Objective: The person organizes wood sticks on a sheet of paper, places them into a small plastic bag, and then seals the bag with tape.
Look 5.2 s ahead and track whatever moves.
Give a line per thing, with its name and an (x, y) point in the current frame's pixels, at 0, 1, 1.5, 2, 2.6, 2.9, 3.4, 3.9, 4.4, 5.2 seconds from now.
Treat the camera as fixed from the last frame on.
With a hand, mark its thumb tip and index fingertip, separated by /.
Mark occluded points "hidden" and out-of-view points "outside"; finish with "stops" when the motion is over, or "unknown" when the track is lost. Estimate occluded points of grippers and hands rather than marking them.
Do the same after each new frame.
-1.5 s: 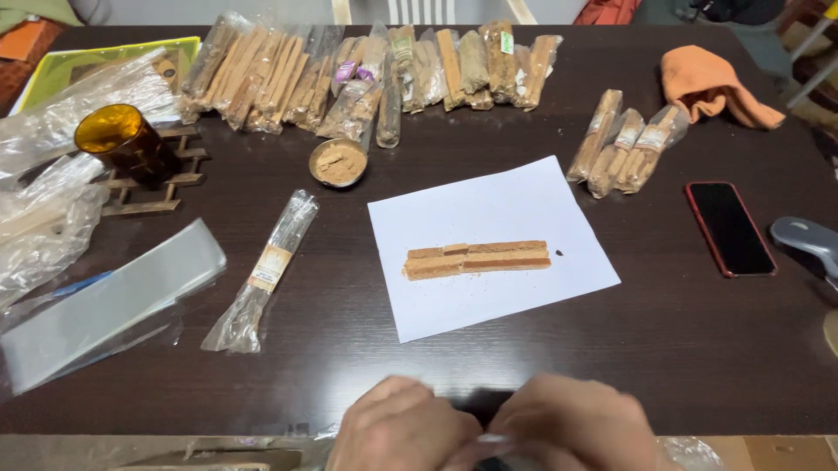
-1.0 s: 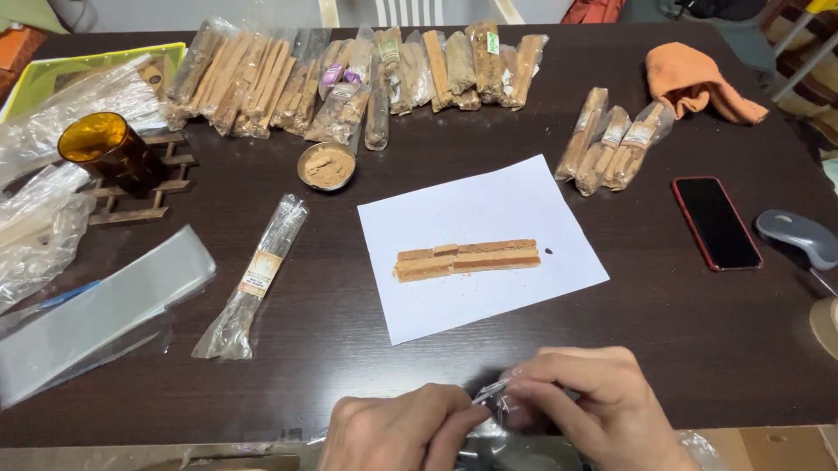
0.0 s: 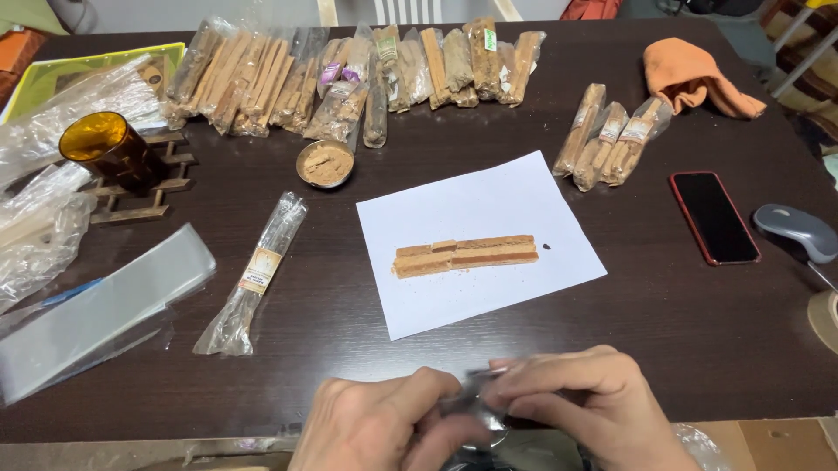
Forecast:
small clear plastic bag: (479, 408) (379, 336) (355, 300) (359, 290) (352, 278) (351, 270) (352, 271) (351, 263) (356, 276) (347, 265)
bunch of three wood sticks: (495, 250) (495, 250) (495, 250) (495, 250) (484, 245) (497, 239) (506, 231) (508, 229) (521, 216) (521, 216)
left hand: (463, 405)/(444, 409) (270, 373)/(269, 377) (376, 337)/(358, 272) (374, 321)/(362, 265) (351, 303)/(349, 267) (345, 293)/(344, 261) (343, 295)/(344, 265) (348, 286)/(357, 249) (339, 293)/(374, 238) (351, 293)/(368, 269)
right hand: (510, 400)/(497, 403) (485, 324)/(472, 323) (398, 291)/(383, 296) (406, 285)/(390, 280) (455, 264)/(441, 234) (436, 276)/(428, 239) (430, 269)/(420, 254) (434, 274)/(417, 261) (436, 273)/(420, 262) (435, 262)/(428, 256)

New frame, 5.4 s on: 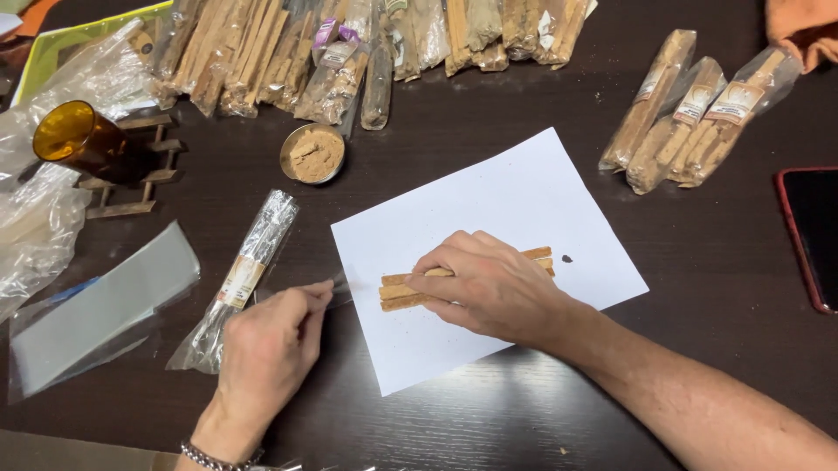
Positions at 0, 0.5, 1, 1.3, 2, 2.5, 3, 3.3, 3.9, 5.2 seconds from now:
small clear plastic bag: (327, 290) (344, 288) (353, 294) (338, 291) (338, 320) (331, 313) (327, 326) (327, 327) (333, 325) (326, 328)
left hand: (324, 304)/(320, 316) (337, 297)/(326, 263) (346, 301)/(346, 274) (370, 326)/(361, 311) (342, 323)/(342, 304) (349, 324)/(348, 288) (355, 309)/(358, 262) (358, 319)/(369, 272) (370, 314)/(363, 259) (376, 287)/(377, 251)

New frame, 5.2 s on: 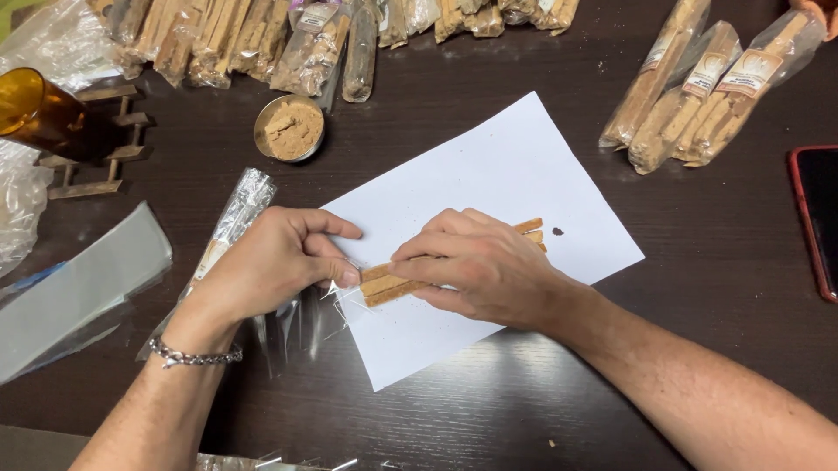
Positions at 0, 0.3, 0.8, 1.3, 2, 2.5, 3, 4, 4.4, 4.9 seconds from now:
small clear plastic bag: (304, 321) (305, 317) (280, 300) (287, 277) (307, 289) (326, 287) (300, 272) (291, 294) (293, 299) (302, 284)
left hand: (357, 277)/(359, 238) (363, 261)/(359, 234) (318, 315)/(328, 280) (269, 310)/(277, 272) (299, 297)/(280, 262) (303, 275)/(318, 257) (324, 301)/(337, 289) (345, 320)/(357, 311) (354, 323)/(364, 314) (353, 304)/(354, 307)

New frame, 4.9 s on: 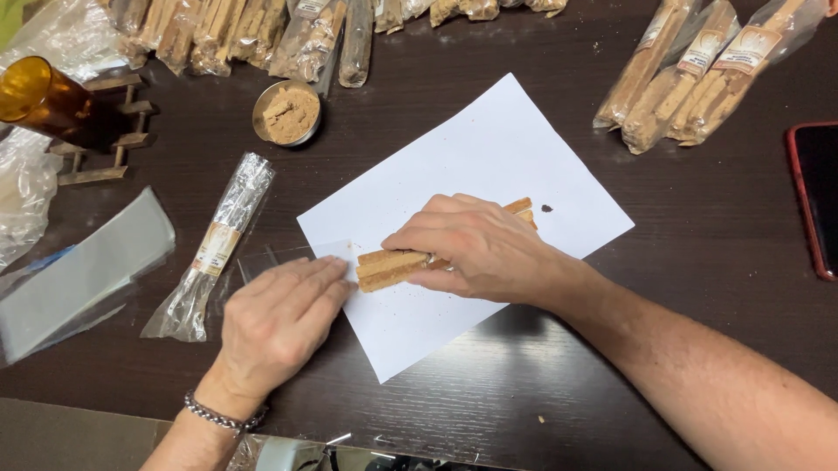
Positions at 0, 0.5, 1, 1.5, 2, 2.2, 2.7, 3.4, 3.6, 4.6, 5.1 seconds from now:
small clear plastic bag: (295, 262) (286, 278) (278, 294) (240, 297) (267, 310) (272, 317) (297, 330) (310, 374) (321, 375) (348, 366) (365, 348)
bunch of short wood sticks: (393, 267) (387, 263) (387, 236) (397, 224) (455, 333) (463, 349) (473, 362) (440, 352) (439, 358) (408, 338) (411, 331)
left hand: (345, 282)/(345, 285) (301, 286)/(285, 273) (339, 333)/(333, 325) (303, 314)/(314, 313) (345, 329)/(344, 339) (360, 346)/(349, 356) (375, 345)/(390, 353) (415, 399)/(418, 345) (418, 404)/(420, 340) (438, 419)/(430, 316) (376, 445)/(395, 369)
right hand: (405, 278)/(390, 256) (403, 272)/(389, 253) (405, 256)/(392, 216) (423, 257)/(406, 192) (476, 355)/(463, 294) (482, 374)/(469, 315) (492, 386)/(480, 324) (447, 370)/(440, 319) (442, 372)/(432, 322) (429, 361)/(424, 299) (422, 351)/(428, 292)

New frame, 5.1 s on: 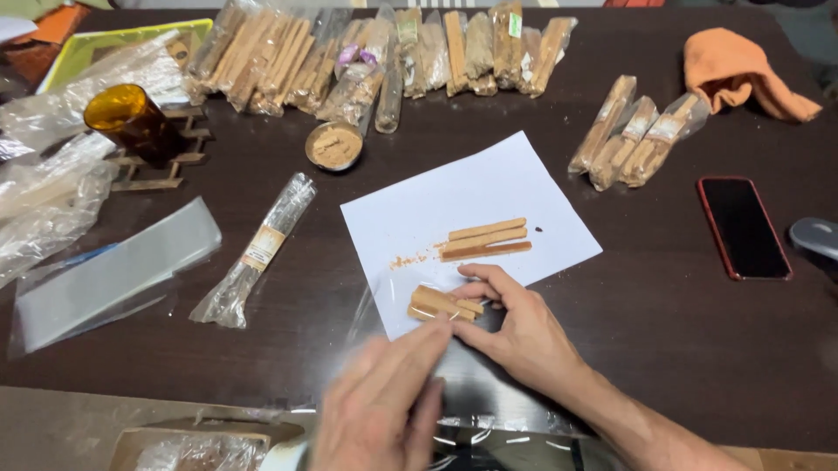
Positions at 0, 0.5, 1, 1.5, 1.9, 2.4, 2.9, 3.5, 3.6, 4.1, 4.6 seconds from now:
small clear plastic bag: (412, 311) (395, 315) (381, 281) (401, 285) (390, 288) (391, 287) (380, 286) (380, 284) (382, 284) (383, 269) (379, 269)
bunch of short wood sticks: (443, 307) (443, 319) (427, 301) (414, 285) (403, 287) (401, 288) (385, 286) (383, 284) (384, 284) (386, 268) (379, 269)
bunch of three wood sticks: (486, 239) (486, 239) (486, 239) (486, 239) (486, 239) (486, 239) (486, 239) (469, 242) (468, 242) (458, 256) (438, 265)
left hand: (428, 379)/(447, 312) (432, 324)/(442, 309) (435, 286)/(450, 265) (398, 317)/(408, 283) (389, 312)/(397, 281) (384, 309)/(394, 267) (382, 309)/(390, 266) (383, 310)/(387, 265) (384, 309)/(387, 264) (387, 296)/(386, 247) (387, 294)/(385, 241)
right hand: (453, 322)/(456, 277) (441, 336)/(440, 273) (426, 291)/(430, 225) (420, 305)/(420, 242) (426, 306)/(423, 250) (440, 296)/(439, 290) (418, 294)/(417, 288) (477, 259)/(463, 211) (476, 255)/(462, 213) (464, 269)/(447, 235) (444, 277)/(428, 245)

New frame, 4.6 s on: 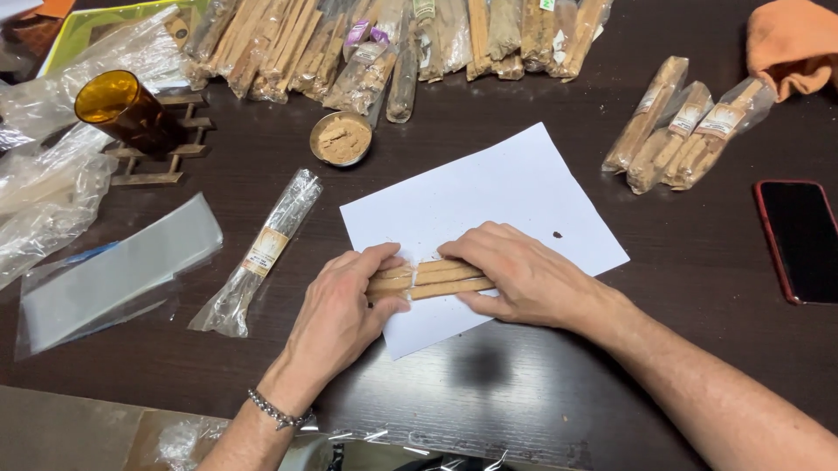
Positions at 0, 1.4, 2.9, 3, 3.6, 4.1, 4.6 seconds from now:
small clear plastic bag: (386, 281) (369, 273) (352, 272) (354, 271) (356, 263) (358, 267) (371, 273)
bunch of short wood sticks: (386, 281) hidden (352, 272) (353, 271) (348, 268) (347, 272) (353, 278)
bunch of three wood sticks: (452, 277) (449, 279) (434, 274) (434, 274) (440, 271) (435, 269) (423, 268)
left hand: (396, 309)/(393, 250) (410, 278)/(404, 234) (391, 297)/(381, 301) (389, 297)/(381, 301) (396, 276)/(383, 282) (400, 274)/(399, 286) (360, 298)/(346, 269)
right hand: (458, 293)/(441, 256) (442, 301)/(422, 251) (430, 292)/(424, 240) (430, 292)/(424, 240) (435, 289)/(427, 237) (429, 288)/(419, 235) (432, 292)/(419, 228)

